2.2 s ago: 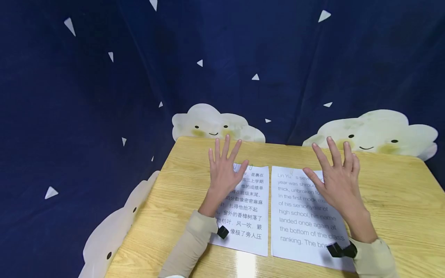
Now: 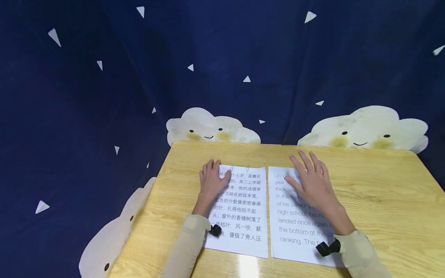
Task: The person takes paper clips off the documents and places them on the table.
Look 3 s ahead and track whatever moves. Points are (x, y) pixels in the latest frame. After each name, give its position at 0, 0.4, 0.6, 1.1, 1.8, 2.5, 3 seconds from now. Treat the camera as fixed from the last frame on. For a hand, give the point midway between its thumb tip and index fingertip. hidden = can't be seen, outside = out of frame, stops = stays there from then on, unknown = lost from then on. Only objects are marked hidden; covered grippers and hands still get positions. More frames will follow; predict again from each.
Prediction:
white document with Chinese text: (238, 208) (238, 208) (238, 208) (237, 211) (234, 209) (239, 209) (247, 216)
green paper clip: (248, 169) (248, 169) (248, 169) (248, 169) (243, 167) (250, 163) (264, 170)
blue paper clip: (232, 168) (232, 168) (232, 168) (232, 168) (227, 167) (233, 163) (244, 167)
left hand: (227, 165) (225, 169) (223, 168) (223, 171) (219, 166) (224, 163) (235, 166)
right hand: (290, 167) (282, 173) (282, 174) (279, 174) (277, 173) stops

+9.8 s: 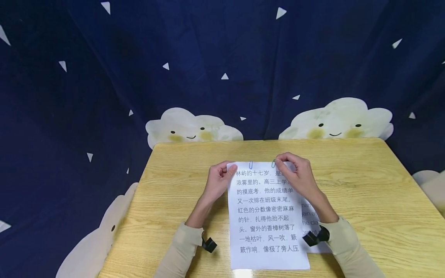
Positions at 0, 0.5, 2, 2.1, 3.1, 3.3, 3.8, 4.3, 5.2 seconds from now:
green paper clip: (273, 164) (273, 163) (273, 162) (273, 162) (273, 161) (273, 161) (273, 160) (276, 158) (281, 155)
right hand: (277, 162) (277, 162) (276, 162) (277, 162) (277, 161) (277, 161) (278, 160) (280, 159) (285, 156)

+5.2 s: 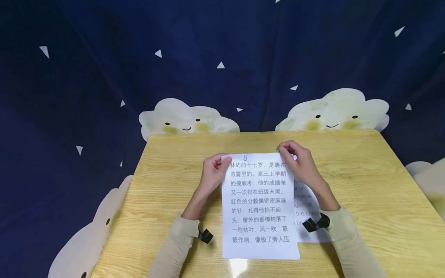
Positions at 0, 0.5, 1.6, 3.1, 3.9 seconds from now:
green paper clip: (278, 148) (280, 148) (287, 147) (302, 148) hidden
right hand: (282, 149) (283, 149) (290, 147) (304, 147) (312, 153)

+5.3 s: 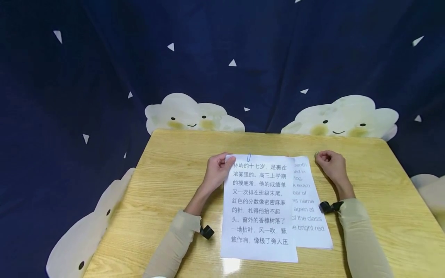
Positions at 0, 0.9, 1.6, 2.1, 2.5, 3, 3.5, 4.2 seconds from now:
right hand: (319, 157) (320, 154) (321, 156) (325, 151) (332, 148) (318, 140) (298, 145) (273, 161)

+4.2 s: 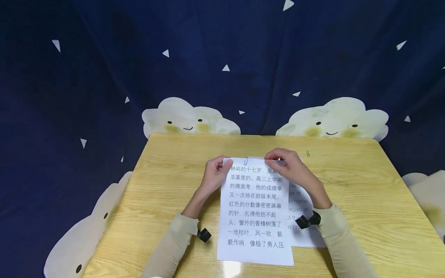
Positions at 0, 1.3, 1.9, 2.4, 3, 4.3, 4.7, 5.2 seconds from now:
blue paper clip: (245, 161) (253, 167) stops
left hand: (236, 162) (243, 166) stops
right hand: (267, 162) (259, 168) stops

